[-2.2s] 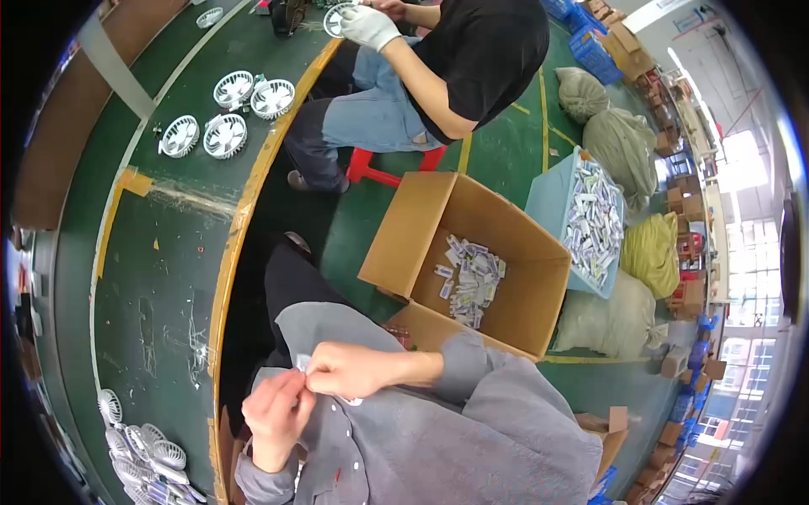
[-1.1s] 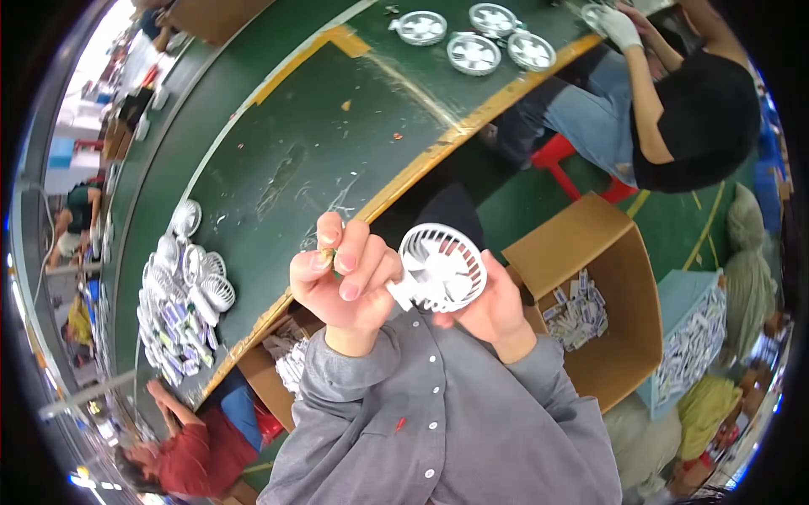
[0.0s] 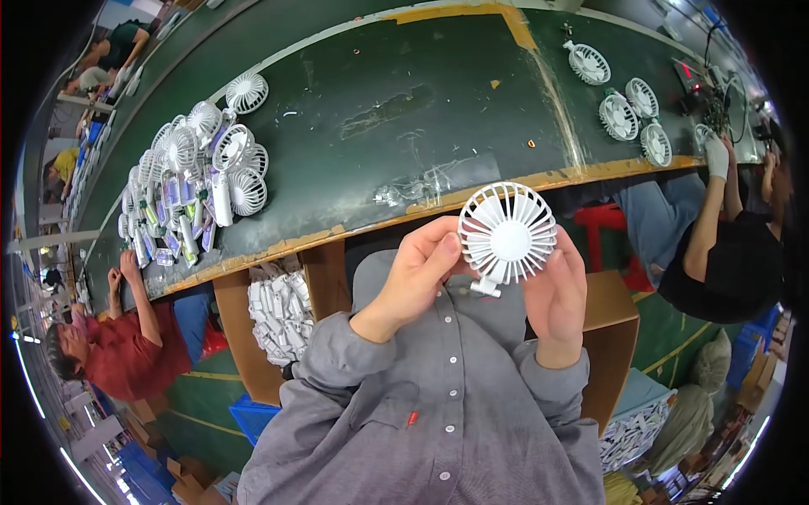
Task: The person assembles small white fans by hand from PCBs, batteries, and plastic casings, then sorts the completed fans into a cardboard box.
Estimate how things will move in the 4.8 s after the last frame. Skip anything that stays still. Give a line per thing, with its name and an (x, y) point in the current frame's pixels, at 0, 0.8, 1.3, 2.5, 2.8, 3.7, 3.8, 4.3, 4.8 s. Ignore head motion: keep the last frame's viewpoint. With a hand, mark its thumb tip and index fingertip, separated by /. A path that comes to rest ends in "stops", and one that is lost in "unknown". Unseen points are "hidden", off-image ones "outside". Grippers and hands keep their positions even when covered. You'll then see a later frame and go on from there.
white fan head with circuit board: (507, 232) (607, 94) (607, 94) (607, 94) hidden hidden hidden hidden hidden
white fan head with circuit board: (233, 148) (223, 157) (520, 156) (563, 263) (488, 248) (488, 295) (517, 308) (534, 237) (588, 121)
white handle casing with battery: (222, 199) (386, 207) (509, 222) (556, 324) (528, 327) hidden hidden hidden hidden
left hand: (454, 238)/(480, 225) (234, 176)/(212, 167) (483, 246)/(495, 224) (536, 290)/(561, 271) (520, 292)/(541, 279) (448, 240)/(467, 223) (463, 226)/(484, 210) (371, 213)/(366, 196) (271, 195)/(229, 170)
right hand: (555, 245)/(531, 222) (568, 115)/(578, 94) (507, 235)/(490, 213) (605, 315)/(568, 314) (526, 294)/(526, 293) (559, 338)/(561, 326) (567, 309)/(538, 285) (584, 233)/(553, 218) (590, 141)/(591, 139)

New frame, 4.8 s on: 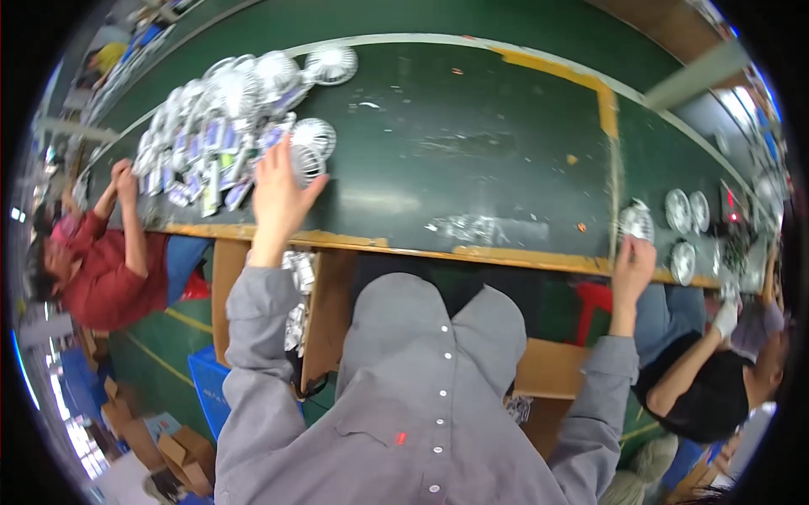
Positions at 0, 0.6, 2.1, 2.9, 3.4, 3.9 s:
white fan head with circuit board: (636, 223) (676, 199) stops
white fan head with circuit board: (303, 164) (232, 122) (502, 363) (578, 342) (618, 269) (669, 217)
white handle casing with battery: hidden (211, 103) (543, 391) hidden hidden hidden
white fan head with circuit board: (313, 138) (313, 138) (313, 138) (313, 138) (335, 146) (372, 149)
left hand: (321, 177)/(287, 135) (177, 138)/(213, 89) (496, 307)/(507, 299) (587, 258)/(598, 245) (340, 160)/(320, 117) (386, 172)/(363, 118)
right hand: (628, 239)/(629, 237) (502, 234)/(522, 193) (566, 364)/(553, 377) (534, 342)/(573, 313) (647, 289)/(635, 256) (659, 230)/(669, 214)

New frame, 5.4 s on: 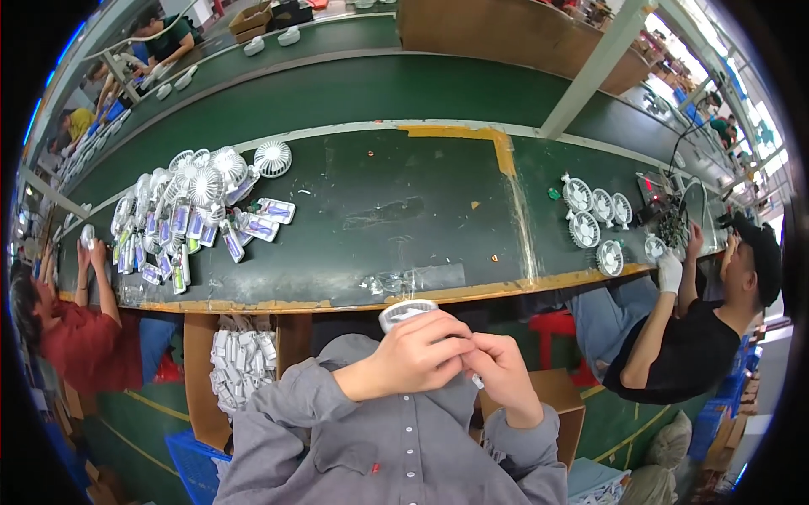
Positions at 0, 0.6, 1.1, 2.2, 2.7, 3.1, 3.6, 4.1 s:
white fan head with circuit board: (408, 316) (443, 299) (517, 348) (498, 250) (460, 246) stops
white handle casing with battery: (477, 377) (520, 448) hidden hidden hidden hidden hidden hidden
white fan head with circuit board: hidden hidden hidden (273, 223) (270, 221) (323, 272) (399, 336) (383, 383)
white handle casing with battery: (274, 210) (274, 210) (274, 210) (312, 234) (327, 211) (446, 295) (458, 391) hidden
white fan with open handle: (272, 158) (272, 158) (272, 158) (302, 168) (312, 166) stops
left hand: (457, 353)/(467, 345) (410, 305)/(413, 294) (519, 317)/(530, 295) (291, 245)/(299, 224) (340, 222)/(325, 211) (450, 305)/(454, 276) (452, 366)/(446, 360) (437, 349)/(438, 342)
right hand: (466, 353)/(460, 363) (519, 433)/(518, 440) (468, 367)/(493, 335) (558, 251)/(549, 241) (520, 234)/(530, 213) (470, 264)/(463, 268) (477, 350)/(473, 369) (517, 437)/(530, 427)

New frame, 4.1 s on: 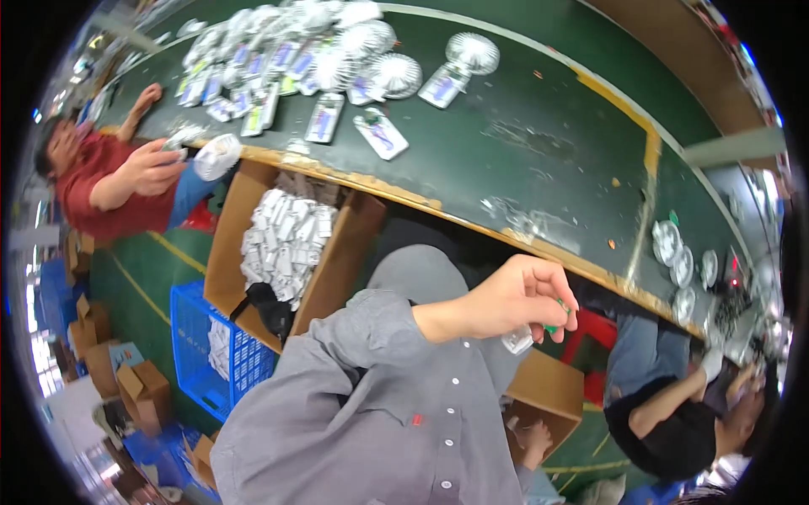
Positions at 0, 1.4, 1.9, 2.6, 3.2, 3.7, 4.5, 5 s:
white fan head with circuit board: (517, 338) (667, 259) (682, 254) stops
white fan head with circuit board: (217, 157) (217, 157) (254, 184) (596, 367) (563, 342) (575, 336) (558, 316) (530, 323)
white handle casing with battery: (174, 148) (174, 148) (193, 205) (623, 311) (587, 355) (591, 350) (557, 390) (535, 404)
left hand: (563, 316)/(568, 308) (238, 233)/(229, 235) (257, 202)/(254, 182) (514, 322)/(557, 310) (505, 352)/(508, 339) (526, 331)/(527, 322) (522, 365)/(536, 347) (514, 363)/(511, 359)
right hand: (525, 417)/(538, 413) (655, 265)/(676, 266) (609, 266)/(626, 253) (529, 305)/(545, 267) (520, 382)/(522, 343) (561, 352)/(541, 336) (533, 362)/(518, 375) (513, 364)/(513, 369)

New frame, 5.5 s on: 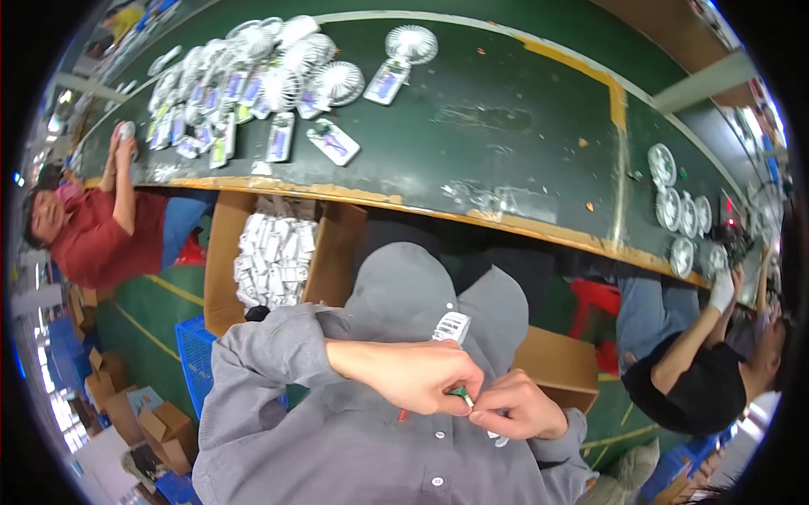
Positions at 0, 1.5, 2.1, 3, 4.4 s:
white fan head with circuit board: (450, 331) (524, 245) (526, 240) (584, 281) (659, 321)
left hand: (469, 407)/(467, 401) (511, 256)/(508, 209) (502, 264)/(515, 184) (578, 268)/(574, 254) (645, 228)/(658, 204)
right hand: (476, 416)/(481, 417) (569, 256)/(543, 229) (564, 244)/(538, 227) (563, 305)/(606, 258) (644, 321)/(674, 322)

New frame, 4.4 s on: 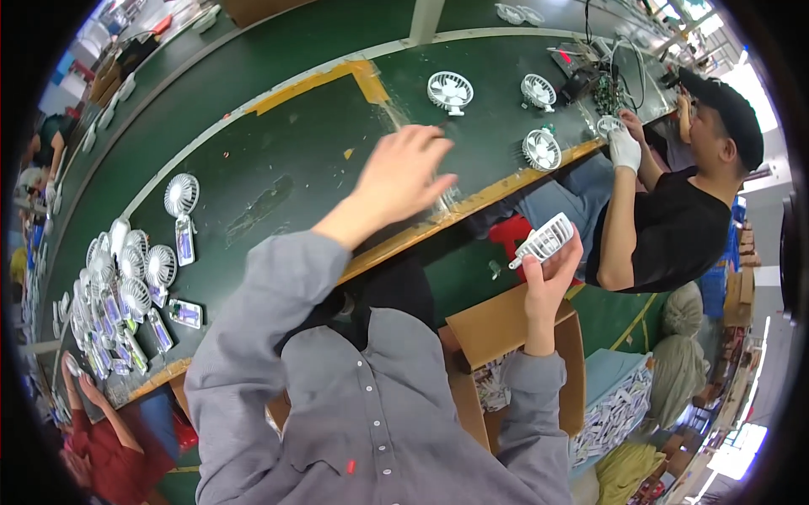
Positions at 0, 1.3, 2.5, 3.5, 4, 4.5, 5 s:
white fan head with circuit board: (450, 91) (416, 95) (471, 77) stops
white fan head with circuit board: (546, 240) (540, 202) (522, 205) (554, 146) (552, 144) (546, 148) (544, 147)
left hand: (451, 179)/(446, 144) (472, 118)/(460, 76) (517, 218)/(529, 192) (294, 184)/(292, 161) (155, 289)/(139, 279) (193, 258)/(178, 240) (316, 241)/(313, 209)
right hand: (526, 257)/(568, 224) (516, 217)/(566, 191) (534, 220)/(543, 207) (574, 151)/(566, 146) (573, 149)/(567, 145) (569, 146)/(560, 142) (567, 144)/(565, 140)

